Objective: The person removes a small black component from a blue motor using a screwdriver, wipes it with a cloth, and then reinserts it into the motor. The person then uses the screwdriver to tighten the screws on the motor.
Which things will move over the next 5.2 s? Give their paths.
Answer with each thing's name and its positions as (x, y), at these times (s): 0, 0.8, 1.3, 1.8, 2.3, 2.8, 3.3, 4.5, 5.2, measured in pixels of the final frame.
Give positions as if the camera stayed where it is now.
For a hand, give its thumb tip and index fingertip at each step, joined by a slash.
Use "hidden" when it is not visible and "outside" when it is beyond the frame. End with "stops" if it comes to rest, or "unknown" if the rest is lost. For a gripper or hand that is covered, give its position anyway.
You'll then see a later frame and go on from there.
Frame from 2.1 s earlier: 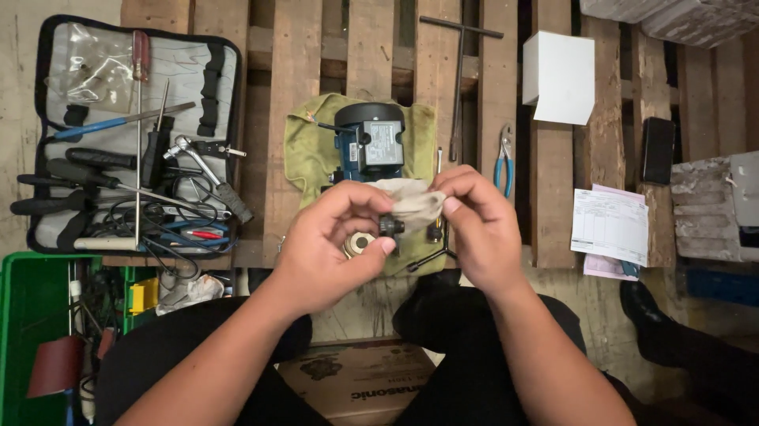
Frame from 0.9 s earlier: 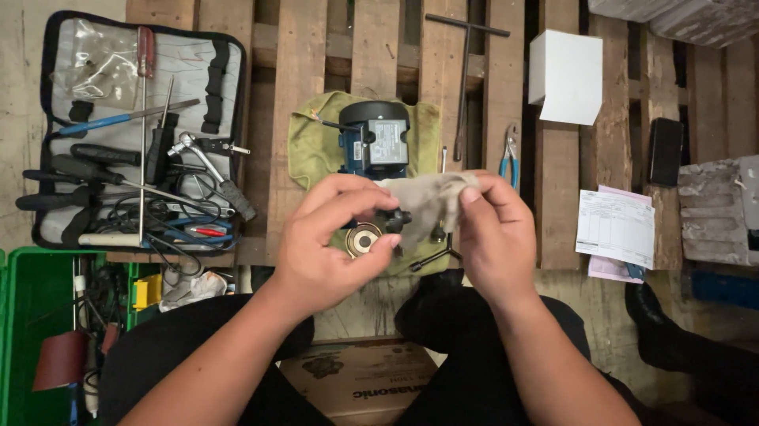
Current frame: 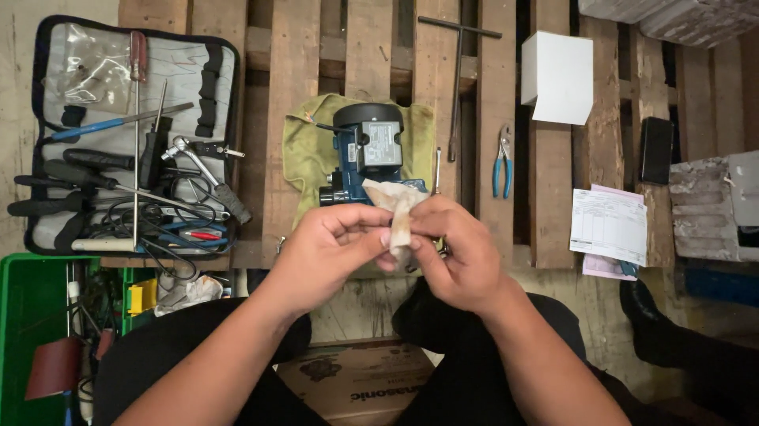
small black plastic cap: (388, 225) (398, 221) (405, 219) hidden hidden hidden (402, 214) hidden hidden
stained off-white wiping cloth: (400, 208) (401, 213) (412, 214) (414, 221) (409, 218) (406, 224) (411, 216) (403, 228) (401, 210)
left hand: (388, 234)/(398, 221) (395, 232)/(397, 206) (407, 231)/(407, 203) (409, 239)/(414, 213) (399, 233)/(403, 206) (397, 232)/(393, 207) (400, 231)/(399, 202) (397, 235)/(402, 209) (396, 229)/(394, 199)
right hand: (408, 235)/(404, 227) (412, 222)/(415, 220) (427, 213)/(423, 217) (431, 210)/(423, 216) (419, 210)/(411, 214) (418, 210)/(415, 212) (422, 206)/(417, 208) (414, 211)/(412, 212) (407, 216)/(404, 201)

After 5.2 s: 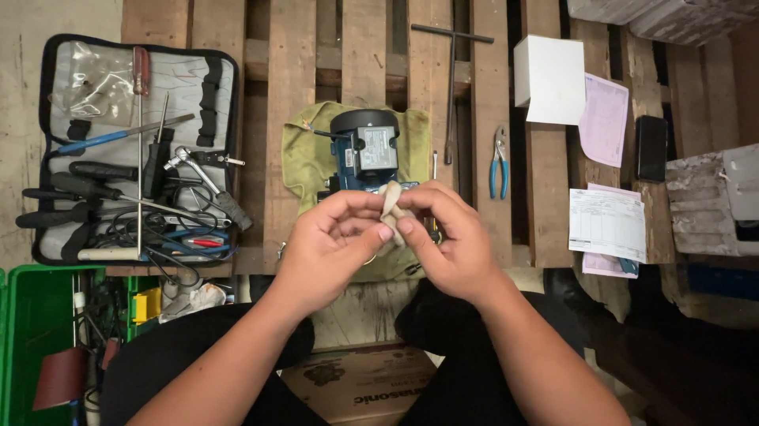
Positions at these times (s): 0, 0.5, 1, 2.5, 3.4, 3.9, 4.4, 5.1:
stained off-white wiping cloth: (391, 211) (392, 240) (392, 228) (416, 213) (400, 213) (420, 212) (387, 207) (403, 220)
left hand: (387, 230)/(385, 201) (384, 235)/(387, 226) (383, 250)/(379, 219) (388, 236)/(386, 211) (395, 250)/(393, 222) (372, 214)/(381, 197) (372, 212)/(376, 197) (390, 232)/(397, 210)
right hand: (397, 216)/(393, 202) (402, 230)/(399, 226) (397, 223)/(397, 228) (438, 208)/(428, 204) (415, 224)/(410, 224) (443, 215)/(440, 207) (388, 229)/(386, 207) (403, 226)/(398, 233)

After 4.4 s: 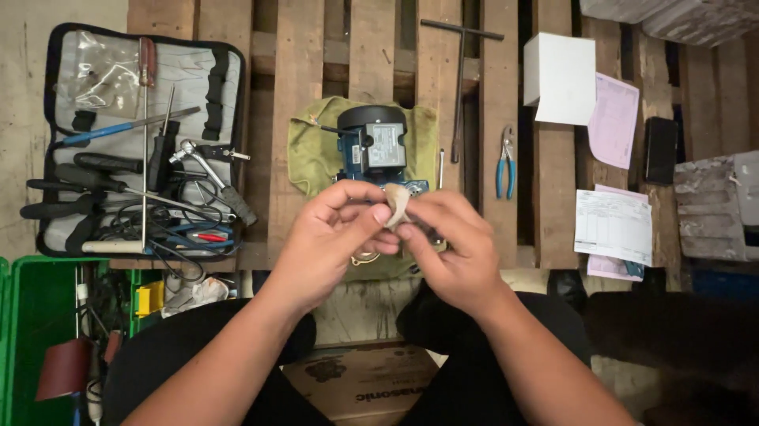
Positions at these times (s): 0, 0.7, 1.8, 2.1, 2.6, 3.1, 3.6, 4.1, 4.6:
small black plastic cap: (388, 211) (396, 224) (403, 218) (409, 231) hidden hidden hidden hidden hidden
stained off-white wiping cloth: (397, 205) (413, 219) (415, 226) (422, 231) (408, 224) (417, 238) (412, 238) (405, 233) (406, 236)
left hand: (382, 209)/(386, 194) (401, 230)/(408, 208) (395, 230)/(397, 207) (406, 244)/(410, 220) (394, 225)/(401, 202) (408, 244)/(410, 227) (405, 245)/(408, 223) (396, 239)/(396, 210) (405, 243)/(401, 213)
right hand: (397, 227)/(397, 205) (413, 225)/(407, 231) (421, 220)/(420, 241) (427, 227)/(420, 243) (413, 228)/(415, 230) (430, 210)/(413, 243) (425, 216)/(417, 240) (415, 227)/(409, 233) (427, 214)/(412, 225)

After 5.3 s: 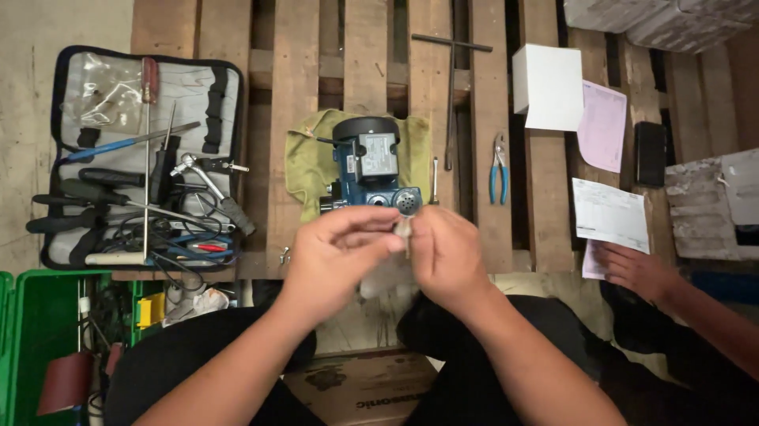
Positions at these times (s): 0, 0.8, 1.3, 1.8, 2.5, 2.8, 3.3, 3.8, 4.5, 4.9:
small black plastic cap: hidden (398, 229) (391, 229) (383, 219) (378, 217) (399, 231) (362, 208) (352, 203) (351, 197) (377, 215)
stained off-white wiping cloth: (398, 246) (414, 225) (397, 234) (417, 217) (390, 220) (399, 204) (554, 185) (562, 197) (449, 174) (430, 183)
left hand: (398, 245)/(390, 208) (392, 245)/(388, 218) (382, 241)/(384, 216) (376, 223)/(382, 198) (378, 225)/(378, 208) (400, 242)/(400, 219) (368, 227)/(366, 192) (363, 212)/(357, 181) (360, 210)/(352, 176) (376, 230)/(373, 189)
right hand: (415, 216)/(416, 244) (442, 203)/(417, 213) (402, 218)/(414, 255) (442, 211)/(413, 214) (395, 221)/(391, 218) (410, 195)/(405, 213) (655, 146)/(628, 157) (591, 153)/(584, 163) (466, 166)/(469, 167) (386, 234)/(379, 196)

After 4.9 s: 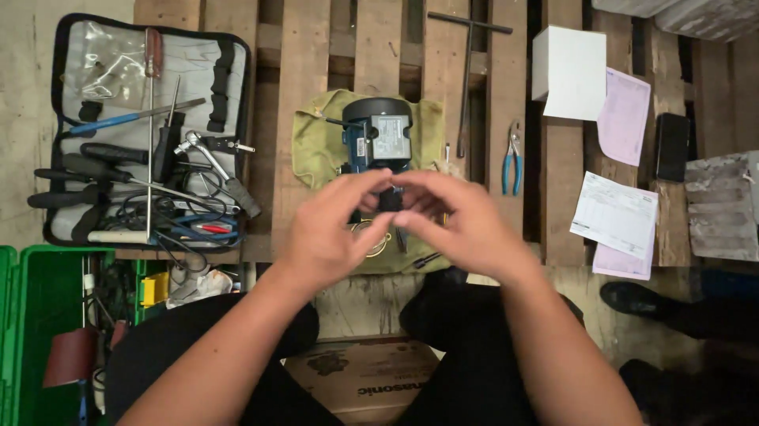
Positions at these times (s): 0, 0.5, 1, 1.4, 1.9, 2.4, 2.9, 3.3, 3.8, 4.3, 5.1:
small black plastic cap: (390, 200) (417, 181) (402, 189) (412, 195) (405, 195) (403, 194) (405, 186) (390, 190) stops
left hand: (389, 215)/(389, 173) (377, 228)/(369, 174) (382, 221)/(377, 181) (381, 222)/(376, 180) (397, 208)/(397, 185) (396, 204)/(394, 192) (388, 200)/(392, 174) (389, 214)/(386, 174) (386, 214)/(380, 178) (385, 209)/(380, 178) (387, 206)/(381, 177)
right hand: (398, 220)/(393, 180) (422, 189)/(416, 165) (408, 193)/(394, 177) (427, 193)/(404, 182) (416, 200)/(399, 179) (412, 202)/(398, 180) (406, 192)/(398, 166) (397, 197)/(384, 175) (392, 202)/(381, 180) (382, 201)/(401, 185) (380, 199)/(396, 173)

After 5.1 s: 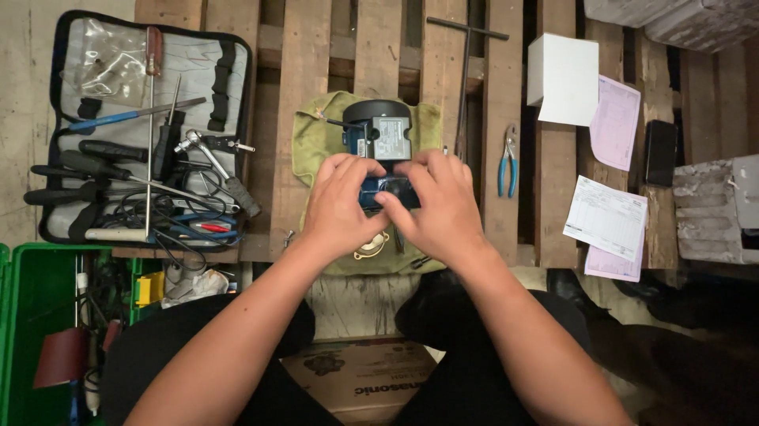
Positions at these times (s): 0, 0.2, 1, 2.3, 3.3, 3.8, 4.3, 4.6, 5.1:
right hand: (381, 196)/(396, 170) (388, 200)/(384, 184) (377, 198)/(393, 173) (383, 202)/(387, 180) (391, 202)/(386, 178) (388, 201)/(389, 180) (384, 201)/(389, 180) (381, 205)/(391, 165) (389, 209)/(387, 179)

